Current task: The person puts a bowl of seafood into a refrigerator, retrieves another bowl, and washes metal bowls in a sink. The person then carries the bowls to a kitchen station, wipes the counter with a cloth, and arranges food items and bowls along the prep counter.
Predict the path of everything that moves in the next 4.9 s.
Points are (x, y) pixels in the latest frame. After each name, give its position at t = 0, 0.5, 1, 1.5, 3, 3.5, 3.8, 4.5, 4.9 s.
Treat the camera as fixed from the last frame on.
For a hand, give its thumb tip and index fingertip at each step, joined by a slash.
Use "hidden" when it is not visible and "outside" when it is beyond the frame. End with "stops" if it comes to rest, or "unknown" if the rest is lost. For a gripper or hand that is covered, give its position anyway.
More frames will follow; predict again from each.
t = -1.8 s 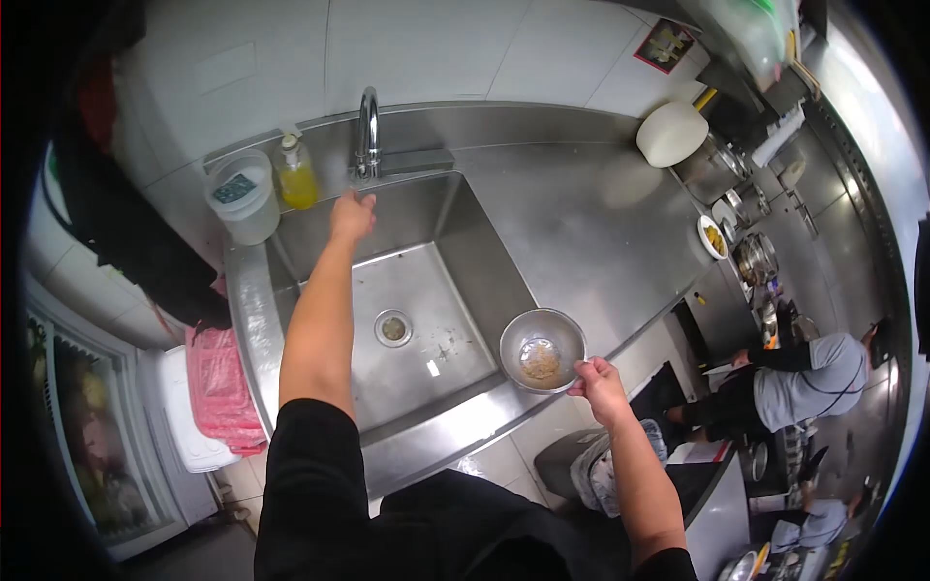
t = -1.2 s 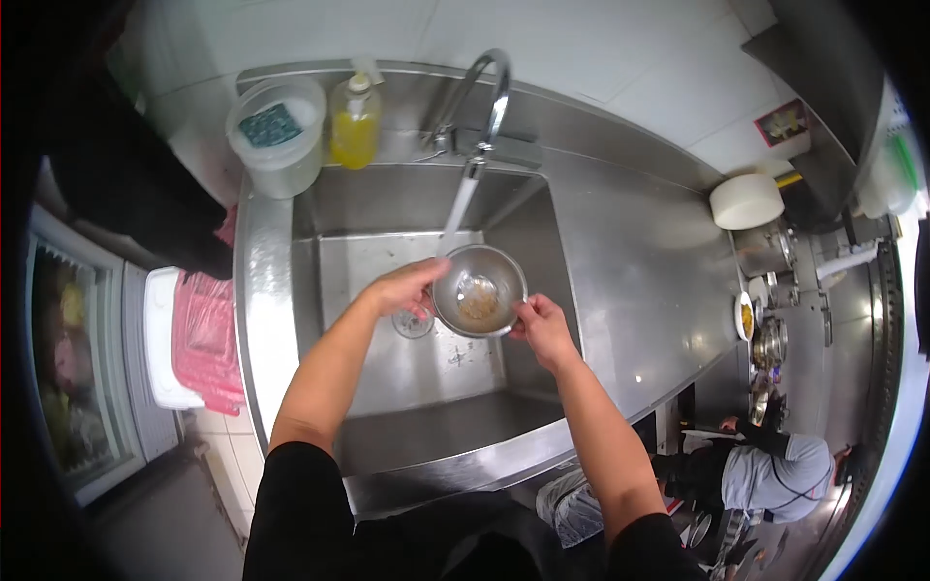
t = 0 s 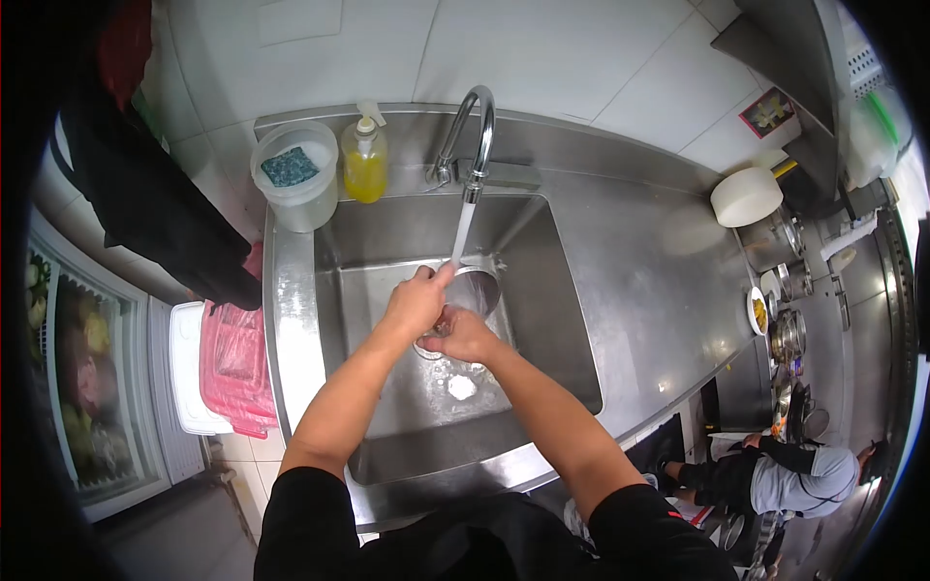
small steel bowl: (469, 295) (451, 290) (474, 298) (459, 304) (642, 461) (642, 514) outside hidden hidden
left hand: (435, 292)/(448, 264) (420, 295)/(422, 261) (432, 294)/(433, 276) (425, 296)/(426, 283) (623, 436)/(663, 431) (629, 506)/(629, 491) outside unknown
right hand: (423, 346)/(439, 320) (445, 357)/(441, 294) (435, 348)/(455, 281) (432, 357)/(439, 325) (642, 514)/(620, 509) outside outside outside unknown

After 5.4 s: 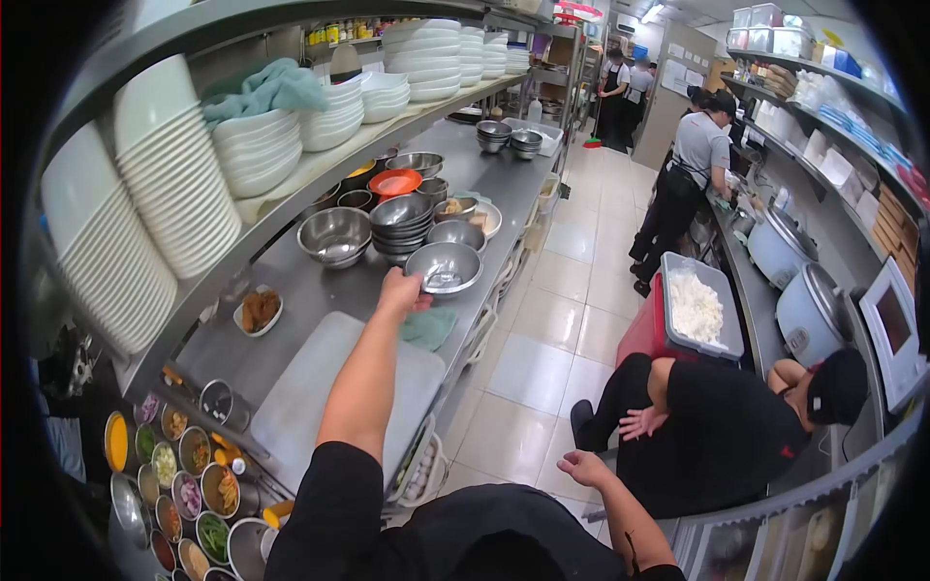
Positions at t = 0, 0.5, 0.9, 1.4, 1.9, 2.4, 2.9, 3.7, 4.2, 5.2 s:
small steel bowl: (443, 269) (455, 240) stops
teal cleaning cloth: (427, 327) (409, 310) (345, 291) (343, 286) (500, 324) (459, 294) (483, 277) (407, 315) (408, 318) hidden
white dish of fried food: (259, 311) (259, 311) (259, 311) (259, 311) (259, 311) (259, 311) (259, 311) (267, 321) (273, 327) (530, 176)
left hand: (419, 277)/(415, 276) (444, 320)/(426, 312) (345, 291)/(334, 281) (362, 281)/(349, 277) (493, 323)/(486, 313) (469, 305)/(458, 290) (478, 296)/(482, 283) (255, 330)/(260, 335) (256, 343)/(258, 347) (509, 167)/(512, 171)
right hand: (558, 464)/(567, 458) (533, 365)/(535, 360) (525, 345)/(529, 343) (535, 350)/(541, 349) (503, 322)/(492, 346) (529, 339)/(526, 355) (513, 317)/(510, 319) (428, 340)/(416, 323) (430, 343)/(417, 328) (585, 243)/(583, 243)

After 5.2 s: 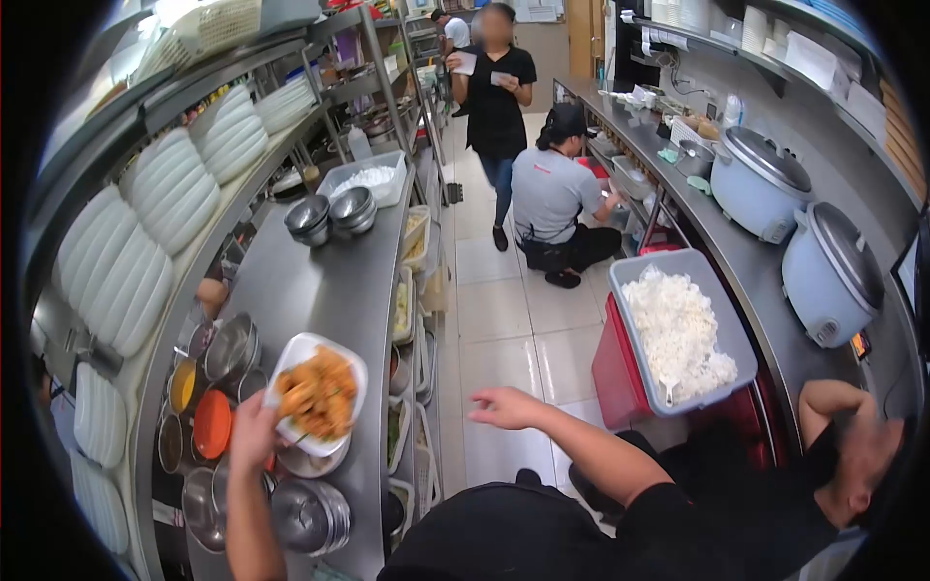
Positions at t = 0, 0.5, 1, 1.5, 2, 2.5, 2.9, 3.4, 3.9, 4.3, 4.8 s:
white dish of fried food: (315, 394) (591, 186) (649, 154) (659, 142) stops
medium steel bowl: (230, 485) (230, 485) (230, 485) (230, 485) (230, 485) (230, 485) (230, 485) (230, 485) (226, 487) (207, 520) outside
left hand: (275, 405)/(288, 396) (559, 184)/(565, 189) (634, 154)/(633, 158) (650, 146)/(651, 150) (564, 269)/(565, 278) (458, 309)/(459, 312) (349, 412)/(351, 402) outside outside outside outside
right hand: (470, 420)/(472, 400) (632, 313)/(638, 310) (722, 283)/(751, 273) (723, 287)/(751, 269) (730, 286)/(750, 276) (660, 271)/(667, 267) (507, 365)/(504, 340) (289, 472)/(281, 453) (246, 510)/(237, 504) (238, 545)/(230, 543) (242, 490)/(246, 483)

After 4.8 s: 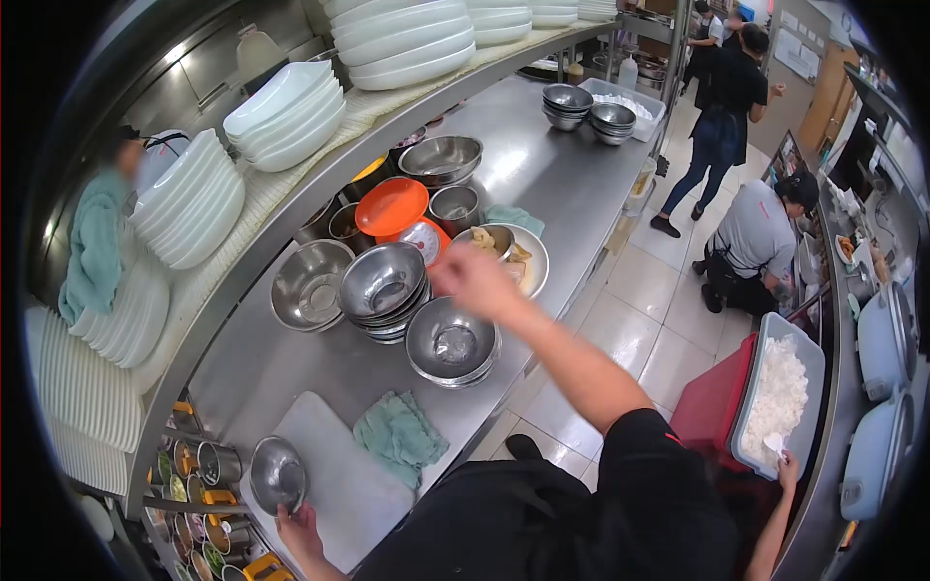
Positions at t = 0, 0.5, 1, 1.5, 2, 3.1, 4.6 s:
steel bowl of pale yellow food pieces: (485, 243) (488, 242) (468, 213) (487, 234) (483, 259) stops
small piece of pork belly: (508, 278) (508, 278) (508, 278) (511, 270) (606, 237) (506, 461) hidden
large steel bowl: (312, 283) (312, 283) (312, 283) (312, 283) (312, 283) (582, 364) (725, 437)
left hand: (281, 506)/(291, 501) (451, 332)/(436, 301) (475, 247)/(460, 241) (491, 250)/(474, 250) (373, 289)/(346, 280) (552, 342)/(550, 322) (708, 421)/(714, 394)
right hand: (435, 286)/(442, 281) (507, 263)/(511, 244) (515, 262)/(513, 245) (510, 283)/(509, 259) (596, 233)/(598, 216) (523, 451)/(476, 438) (558, 434)/(549, 432)

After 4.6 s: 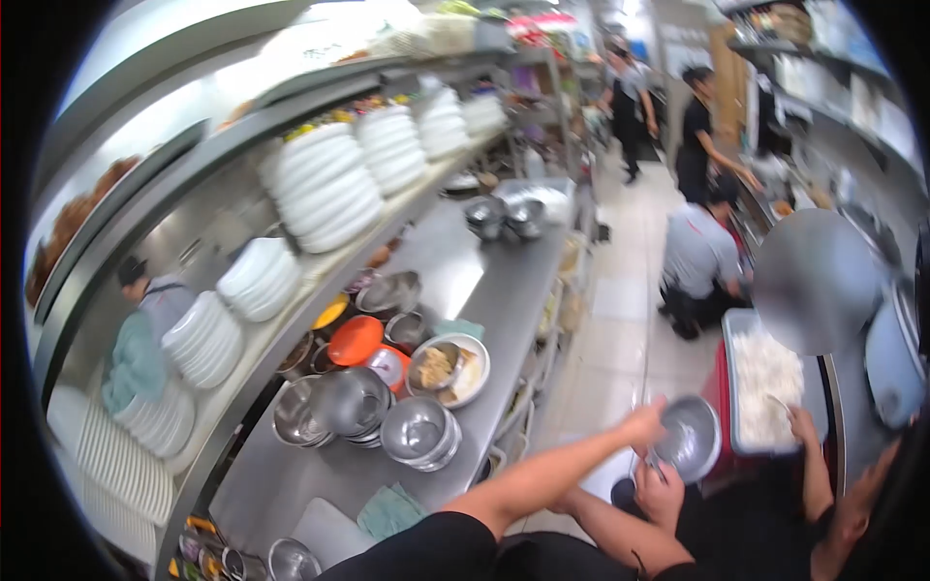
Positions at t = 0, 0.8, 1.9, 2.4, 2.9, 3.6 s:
small piece of pork belly: hidden (371, 398) hidden hidden (386, 378) hidden
large slab of pork belly: hidden hidden (322, 71) (349, 58) (395, 42) (470, 226)
left hand: (663, 433)/(664, 408) (361, 388)/(361, 373) (349, 415)/(350, 408) (352, 416)/(352, 412) (383, 371)/(377, 368) (461, 358)/(459, 347)
right hand: (513, 482)/(507, 483) (349, 282)/(362, 238) (317, 73)/(336, 71) (343, 55)/(356, 51) (405, 35)/(393, 41) (484, 224)/(467, 221)

